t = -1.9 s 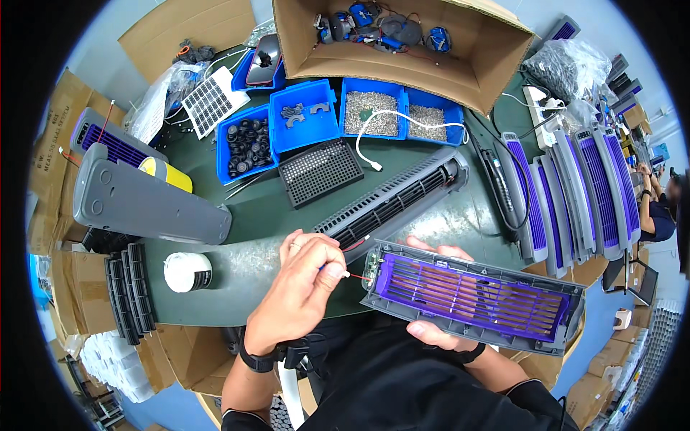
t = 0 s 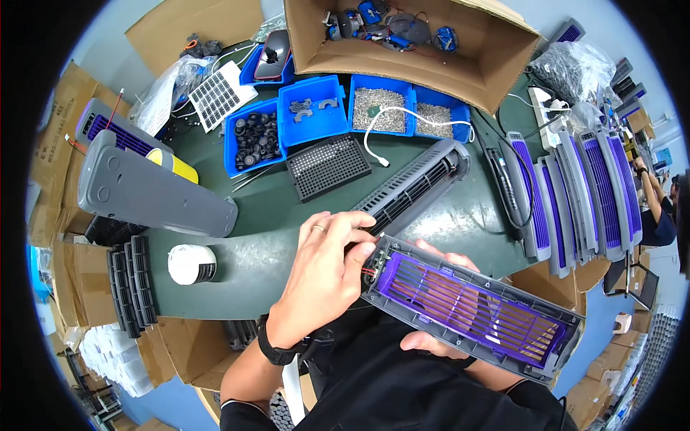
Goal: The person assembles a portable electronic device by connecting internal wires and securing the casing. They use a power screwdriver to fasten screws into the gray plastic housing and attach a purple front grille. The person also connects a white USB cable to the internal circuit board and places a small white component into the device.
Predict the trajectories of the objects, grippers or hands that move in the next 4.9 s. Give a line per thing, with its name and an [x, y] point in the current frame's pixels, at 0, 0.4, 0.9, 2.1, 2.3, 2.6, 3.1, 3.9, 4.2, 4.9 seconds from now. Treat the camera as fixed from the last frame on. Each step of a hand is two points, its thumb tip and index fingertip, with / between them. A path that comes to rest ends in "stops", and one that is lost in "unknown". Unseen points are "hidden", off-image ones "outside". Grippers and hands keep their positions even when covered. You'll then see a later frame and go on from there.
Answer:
gray front panel with purple grille: [472, 310] [475, 306] [475, 302] [466, 275] [470, 278] [470, 279] [476, 282] [483, 293] [485, 294] [476, 269]
left hand: [366, 245]/[367, 226] [364, 252]/[362, 246] [359, 257]/[356, 255] [337, 269]/[344, 262] [346, 270]/[350, 266] [349, 265]/[346, 264] [345, 266]/[350, 263] [345, 270]/[354, 267] [350, 271]/[355, 271] [355, 257]/[359, 244]
right hand: [399, 355]/[447, 248] [401, 346]/[445, 247] [397, 352]/[445, 250] [430, 328]/[428, 230] [429, 334]/[429, 231] [418, 338]/[428, 234] [418, 347]/[430, 237] [407, 355]/[419, 249] [408, 357]/[420, 250] [430, 309]/[433, 230]

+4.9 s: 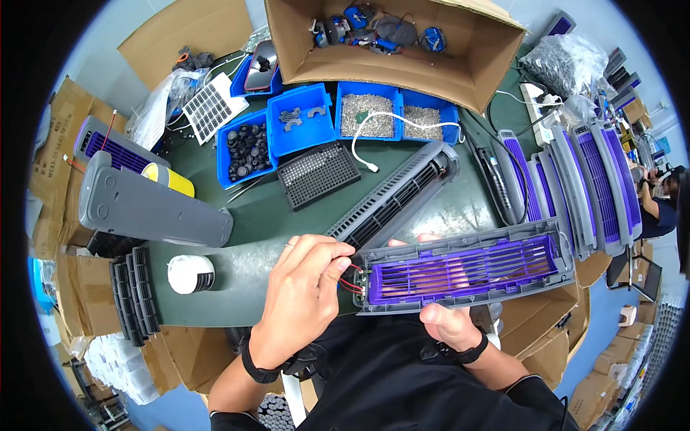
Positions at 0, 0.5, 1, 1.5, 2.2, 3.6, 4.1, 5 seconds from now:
gray front panel with purple grille: [466, 272] [465, 272] [424, 274] [376, 263] [376, 253] stops
gray vented fan housing: [392, 201] [395, 207] [358, 225] stops
white USB cable: [392, 115] [392, 115] [392, 115] [392, 115] [387, 115] [456, 172] [445, 171] [445, 173]
left hand: [344, 263]/[347, 251] [351, 244]/[350, 213] [396, 317]/[398, 257] [386, 279]/[379, 251] [381, 269]/[378, 238] [388, 256]/[391, 230] stops
right hand: [419, 312]/[422, 233] [436, 313]/[438, 241] [455, 297]/[444, 242] [411, 189]/[403, 178] [371, 183]/[363, 176] [460, 230]/[465, 224] [456, 228]/[461, 222] [455, 234]/[461, 223]

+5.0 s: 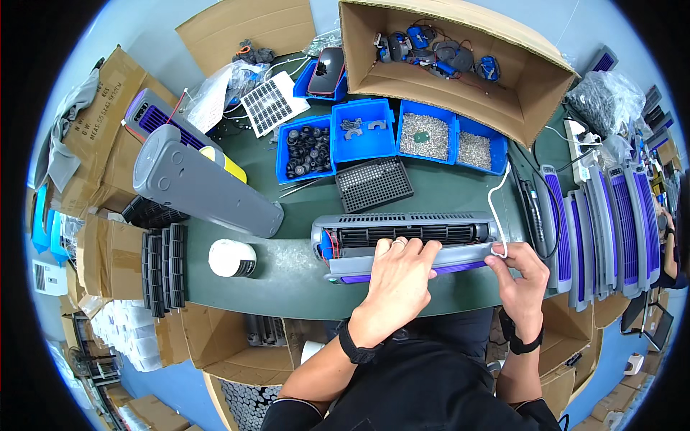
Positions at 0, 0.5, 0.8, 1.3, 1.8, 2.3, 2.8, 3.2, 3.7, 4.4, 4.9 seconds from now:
gray front panel with purple grille: [415, 264] [416, 264] [415, 264] [415, 263] [414, 264] [424, 287] [429, 286] [428, 286] [428, 286] [429, 286] [437, 290]
white USB cable: [491, 200] [491, 200] [490, 201] [513, 172] [445, 145] stops
left hand: [431, 269]/[436, 247] [431, 270]/[435, 247] [431, 270]/[435, 247] [427, 270]/[434, 249] [423, 275]/[431, 254] [437, 295]/[447, 275] stops
right hand: [492, 258]/[499, 249] [492, 258]/[498, 248] [495, 258]/[499, 249] [494, 212]/[500, 192] [483, 257]/[494, 248] [495, 282]/[505, 276] [499, 277]/[504, 264] [495, 278]/[490, 270] [496, 279]/[490, 273] [496, 278]/[491, 272] [506, 272]/[500, 268]

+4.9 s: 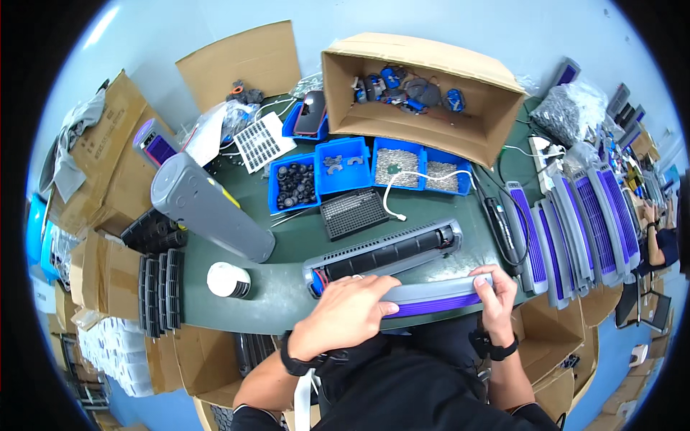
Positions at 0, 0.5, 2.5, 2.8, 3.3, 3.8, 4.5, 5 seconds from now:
gray front panel with purple grille: [415, 298] [491, 249] [520, 89] [398, 115] [471, 161] [446, 204] [415, 237] [409, 253]
gray vented fan housing: [384, 254] [435, 236] [427, 251] [391, 284] [415, 293] [395, 266] [373, 262] [358, 263]
left hand: [392, 307]/[394, 284] [442, 297]/[447, 266] [411, 226]/[368, 145] [365, 238]/[308, 145] [412, 294]/[358, 161] [374, 318]/[309, 167] [386, 314]/[309, 159] [399, 266]/[385, 209]
right hand: [477, 278]/[472, 275] [447, 331]/[443, 278] [526, 109]/[494, 109] [375, 165]/[350, 164] [447, 202]/[399, 151] [425, 259]/[415, 171] [409, 302]/[399, 195] [385, 326]/[396, 200]

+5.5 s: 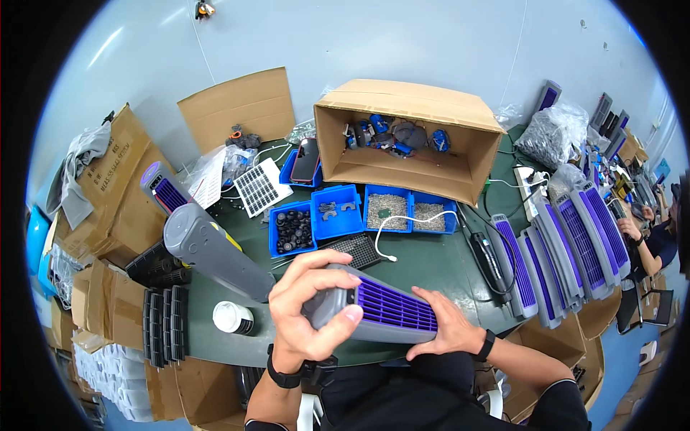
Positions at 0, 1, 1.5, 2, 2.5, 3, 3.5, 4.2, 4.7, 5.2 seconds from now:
gray front panel with purple grille: [390, 308] [387, 350] [399, 317] [402, 314] hidden hidden hidden hidden hidden hidden
gray vented fan housing: [367, 325] [390, 329] [399, 300] [401, 299] stops
pinch of small silver screws: hidden hidden hidden hidden hidden hidden [385, 215] [399, 241] [411, 338] [416, 341]
left hand: [356, 311]/[348, 278] [294, 307]/[294, 275] [339, 272]/[330, 294] [342, 276]/[336, 290] [370, 218]/[370, 217] [385, 221]/[384, 219] [385, 215]/[385, 214] [400, 241]/[399, 245] [412, 339]/[410, 340] [415, 338]/[419, 339]
right hand: [409, 359]/[416, 288] [449, 377]/[464, 314] [458, 267]/[456, 272] [467, 266]/[469, 255] [440, 312]/[442, 316] [438, 316]/[443, 319] [438, 315]/[442, 319] [447, 318]/[448, 314] [421, 340]/[420, 334] [467, 305]/[471, 301]

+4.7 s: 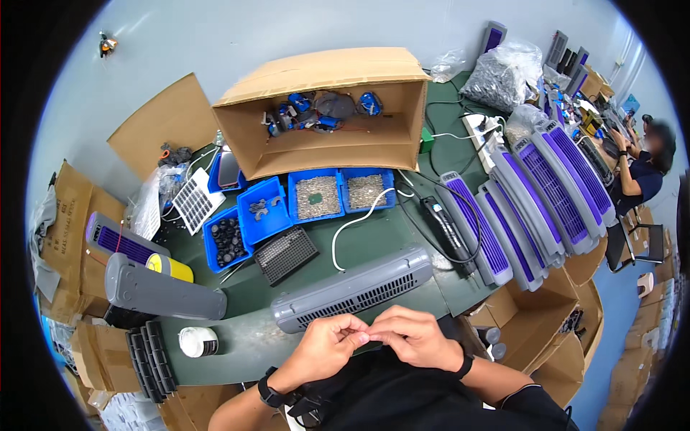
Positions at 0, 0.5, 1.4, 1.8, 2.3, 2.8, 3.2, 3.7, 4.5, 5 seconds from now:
pinch of small silver screws: [364, 335] [374, 334] [368, 333] [367, 334] [349, 338] [343, 338] [339, 344] [320, 342] [271, 311] [290, 290]
left hand: [367, 334]/[367, 335] [372, 332]/[378, 331] [362, 333]/[370, 333] [361, 335]/[368, 334] [343, 338]/[351, 334] [341, 336]/[342, 332] [340, 342]/[340, 340] [316, 344]/[318, 338] [267, 316]/[268, 307] [287, 293]/[292, 281]
right hand: [375, 336]/[371, 331] [427, 283]/[429, 279] [378, 335]/[377, 331] [374, 335]/[373, 332] [370, 309]/[371, 308] [350, 344]/[349, 338] [347, 347]/[342, 344] [324, 337]/[324, 335] [352, 328]/[354, 328] [385, 317]/[389, 318]

